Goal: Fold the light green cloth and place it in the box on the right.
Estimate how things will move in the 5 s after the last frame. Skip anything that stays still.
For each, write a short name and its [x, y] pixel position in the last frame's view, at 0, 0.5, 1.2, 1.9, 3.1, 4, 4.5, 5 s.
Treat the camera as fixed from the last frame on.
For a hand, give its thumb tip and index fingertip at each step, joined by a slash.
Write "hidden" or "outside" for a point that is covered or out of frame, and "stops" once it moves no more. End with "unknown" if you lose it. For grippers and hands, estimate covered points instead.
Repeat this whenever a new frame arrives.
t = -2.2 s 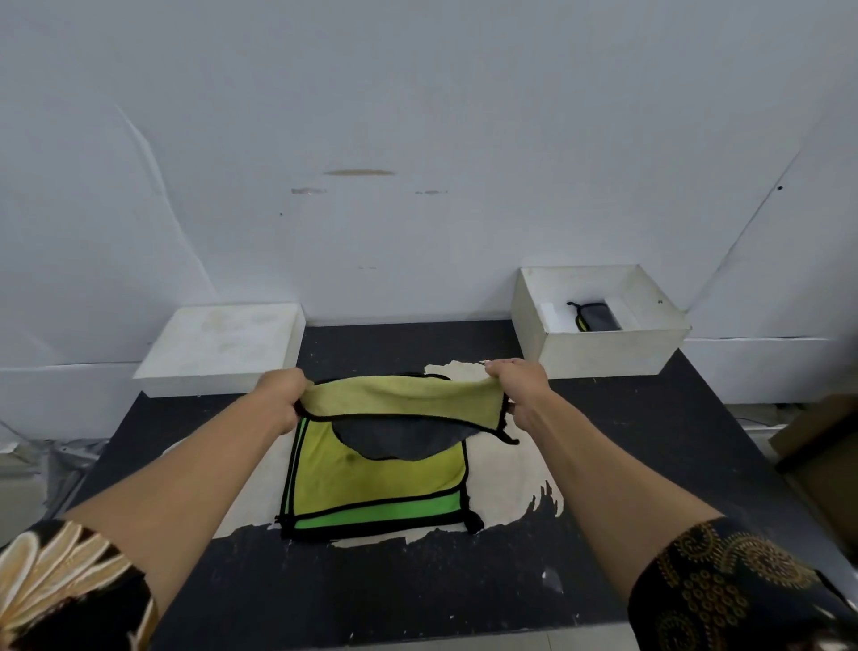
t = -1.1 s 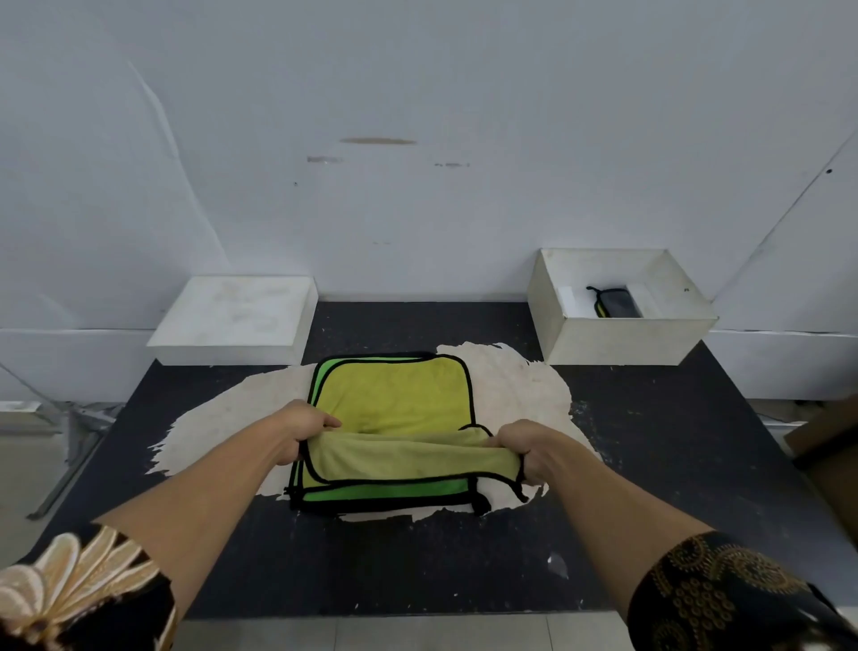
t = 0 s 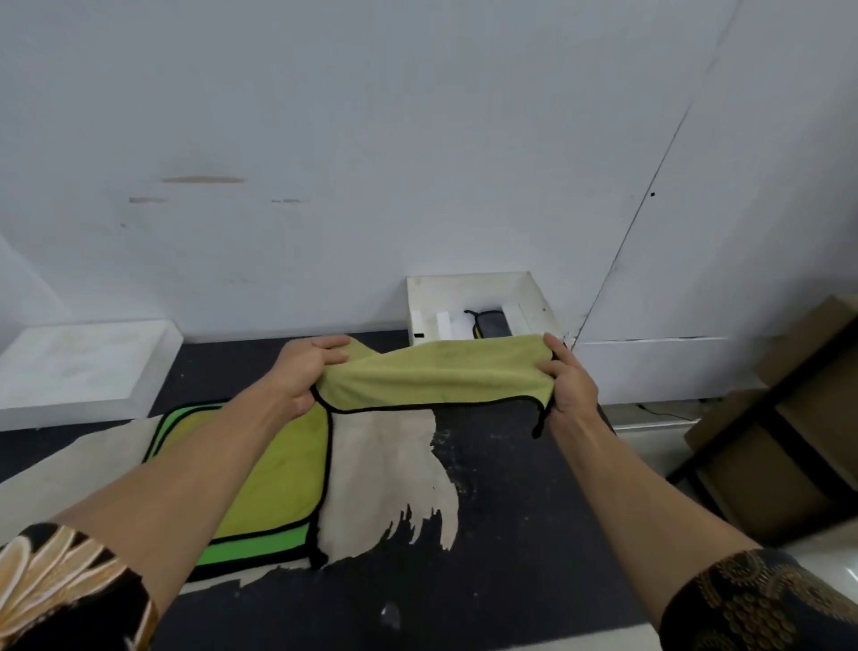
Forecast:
light green cloth with grey back: [436, 373] [445, 487] [458, 422] [448, 477] [452, 486] [453, 488] [454, 495] [450, 507]
left hand: [347, 359]/[352, 342] [375, 522]/[370, 512] [361, 424]/[375, 400] [389, 522]/[363, 503] [413, 548]/[394, 494] [375, 612]/[405, 575] [351, 603]/[383, 566] [353, 614]/[376, 582]
right hand: [534, 373]/[542, 339] [529, 500]/[535, 497] [533, 397]/[526, 397] [524, 513]/[536, 500] [492, 530]/[469, 502] [532, 561]/[509, 531] [543, 559]/[531, 537] [550, 582]/[541, 558]

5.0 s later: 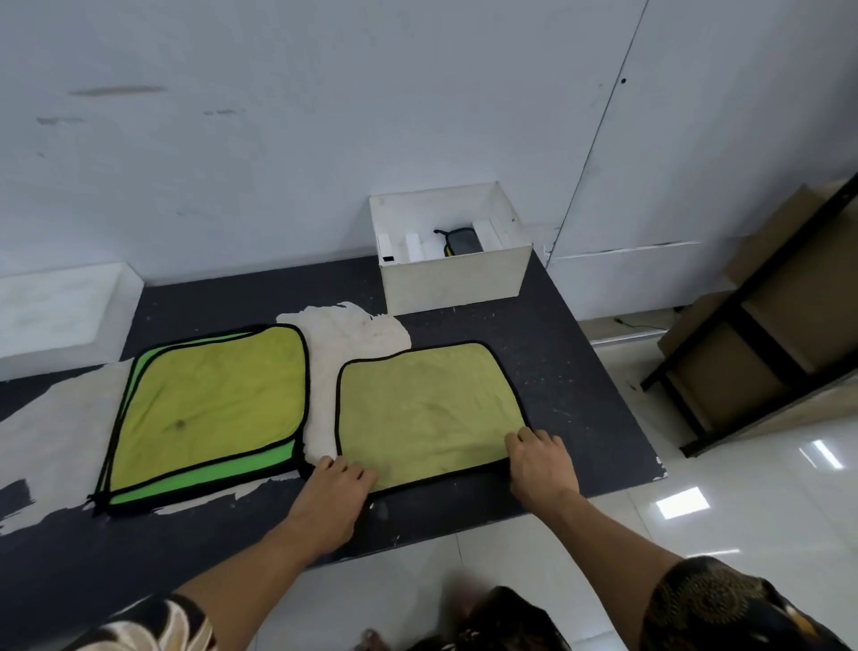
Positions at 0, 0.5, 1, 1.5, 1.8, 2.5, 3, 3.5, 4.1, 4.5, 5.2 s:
light green cloth with grey back: [426, 413] [431, 394] [425, 385] [426, 389] [422, 381] [423, 380] [422, 382] [430, 383] [444, 397] [448, 395] [458, 388]
left hand: [342, 511]/[361, 483] [356, 420]/[360, 422] [346, 377]/[347, 387] [357, 388]/[351, 398] [340, 369]/[339, 371] [352, 417]/[325, 382] [348, 402]/[316, 403] [339, 417]/[336, 421] [360, 410]/[345, 423] [367, 422]/[353, 419] [441, 354]/[448, 353]
right hand: [521, 468]/[514, 449] [512, 405]/[509, 400] [491, 347]/[495, 349] [494, 359]/[498, 367] [493, 343]/[495, 347] [497, 370]/[506, 350] [495, 371]/[513, 366] [514, 374]/[522, 380] [518, 380]/[535, 388] [521, 386]/[534, 386] [484, 363]/[484, 358]

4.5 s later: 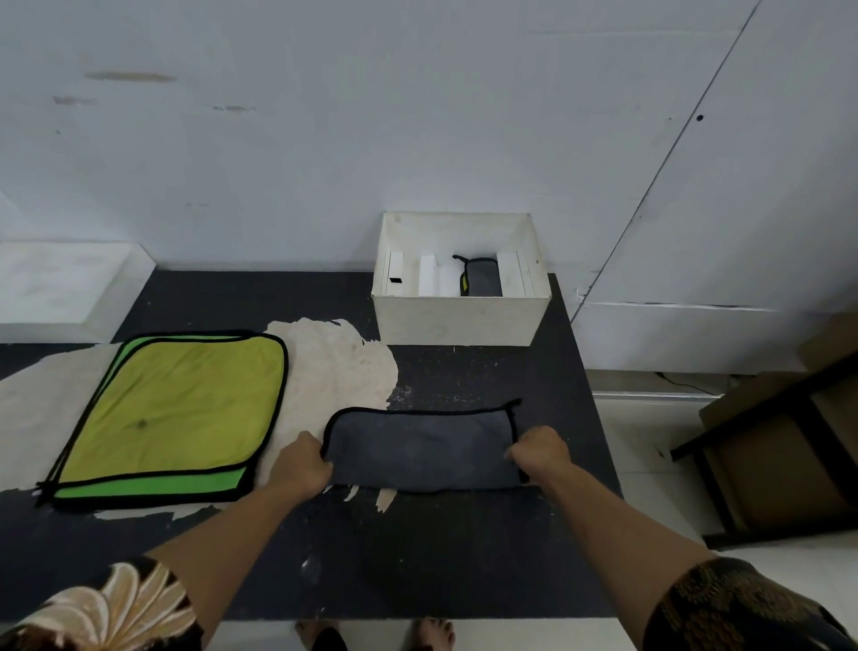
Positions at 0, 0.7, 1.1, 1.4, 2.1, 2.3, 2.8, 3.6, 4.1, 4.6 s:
light green cloth with grey back: [421, 450] [428, 449] [414, 454] [417, 452] [405, 448] [391, 443] [379, 445] [378, 446] [373, 441] [379, 447]
left hand: [327, 462]/[314, 454] [416, 406]/[425, 406] [432, 411]/[431, 415] [425, 415]/[404, 412] [381, 410]/[379, 417] [357, 407]/[355, 409] [344, 438]/[332, 408] [334, 459]/[334, 415] [343, 455]/[323, 438] [337, 448]/[328, 447]
right hand: [507, 456]/[519, 462] [463, 426]/[466, 419] [445, 432]/[427, 421] [473, 431]/[464, 428] [452, 436]/[450, 440] [457, 440]/[454, 444] [408, 478]/[436, 445] [405, 487]/[419, 448] [365, 494]/[365, 484] [412, 461]/[423, 459]

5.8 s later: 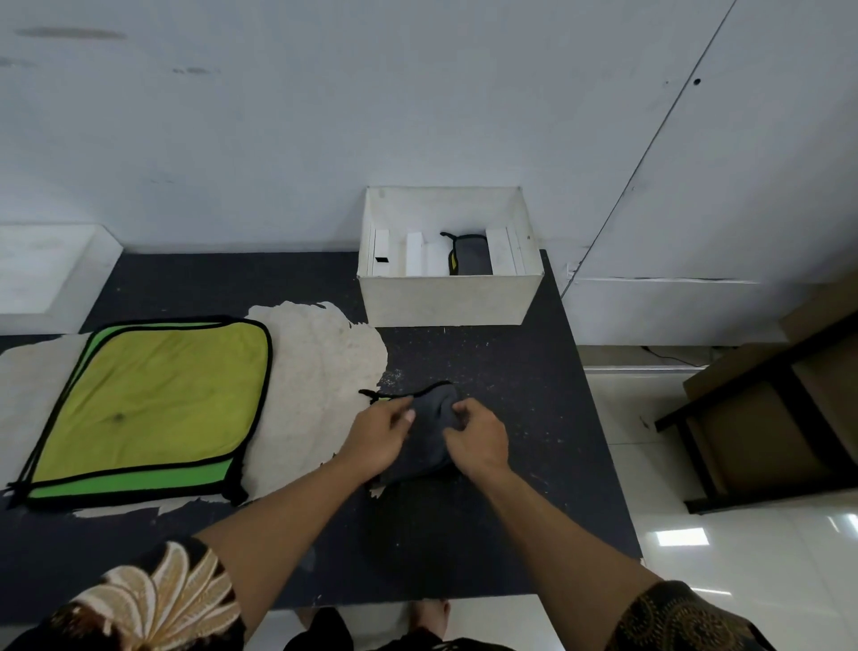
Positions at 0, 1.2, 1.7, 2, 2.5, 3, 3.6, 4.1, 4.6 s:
light green cloth with grey back: [425, 432] [392, 424] [388, 428] [388, 433] [382, 428] [377, 434] [390, 447] [379, 379] [425, 319]
left hand: [409, 410]/[409, 392] [373, 422]/[365, 403] [370, 425]/[371, 423] [374, 445]/[373, 431] [374, 450]/[370, 434] [377, 444]/[362, 422] [369, 464]/[373, 428] [366, 367]/[372, 376] [407, 312]/[415, 302]
right hand: [449, 428]/[453, 408] [401, 457]/[392, 433] [392, 443]/[395, 416] [402, 444]/[402, 422] [393, 458]/[377, 427] [386, 456]/[373, 425] [385, 429]/[392, 429] [374, 378]/[381, 362] [423, 305]/[431, 279]

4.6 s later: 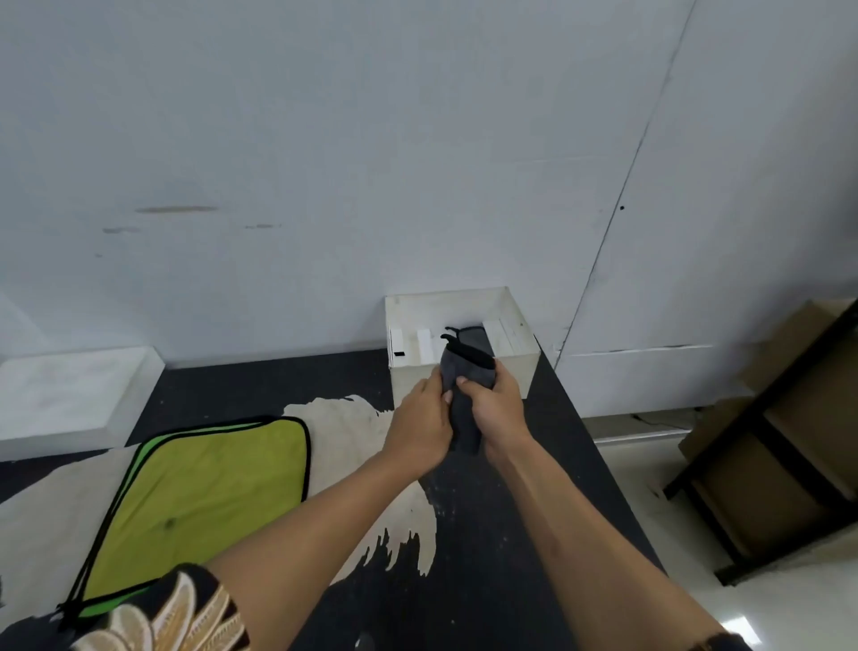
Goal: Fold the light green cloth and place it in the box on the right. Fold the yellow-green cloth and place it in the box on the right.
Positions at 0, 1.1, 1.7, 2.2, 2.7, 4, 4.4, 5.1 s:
light green cloth with grey back: [465, 389] [442, 362] [444, 360] [445, 355] [452, 343] stops
left hand: [449, 386]/[452, 378] [424, 327]/[417, 317] [427, 331]/[420, 321] [419, 336]/[412, 324] [389, 370]/[376, 342] [131, 588]/[137, 568] [105, 590]/[109, 560] [107, 597]/[111, 583]
right hand: [459, 380]/[462, 360] [448, 344]/[449, 346] [449, 344]/[451, 327] [444, 354]/[439, 337] [407, 360]/[416, 331] [270, 561]/[279, 543] [295, 546]/[286, 534] [262, 518]/[261, 518]

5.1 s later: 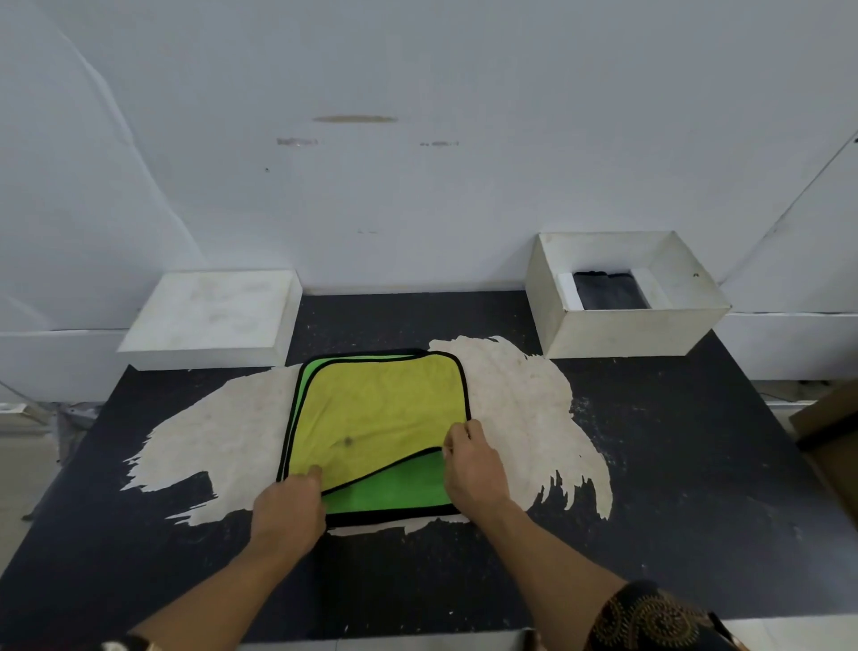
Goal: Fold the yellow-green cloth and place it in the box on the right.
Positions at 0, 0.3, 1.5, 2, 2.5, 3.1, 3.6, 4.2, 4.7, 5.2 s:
yellow-green cloth with black trim: [378, 416] [379, 418] [377, 402] [377, 415] [374, 411] [389, 410] [473, 371] [587, 417] [594, 434] [603, 459]
left hand: [316, 501]/[314, 489] [296, 508]/[305, 494] [283, 423]/[278, 441] [290, 457]/[291, 455] [293, 409]/[290, 416] [318, 405]/[326, 404] [394, 351]/[408, 334] [524, 419]/[513, 406] [509, 490]/[524, 480] [536, 525]/[526, 500]
right hand: [452, 448]/[450, 448] [443, 431]/[450, 440] [456, 423]/[454, 421] [461, 429]/[462, 435] [450, 394]/[457, 402] [487, 385]/[479, 357] [576, 358]/[571, 343] [686, 432]/[681, 406] [710, 470]/[694, 453] [727, 492]/[712, 470]

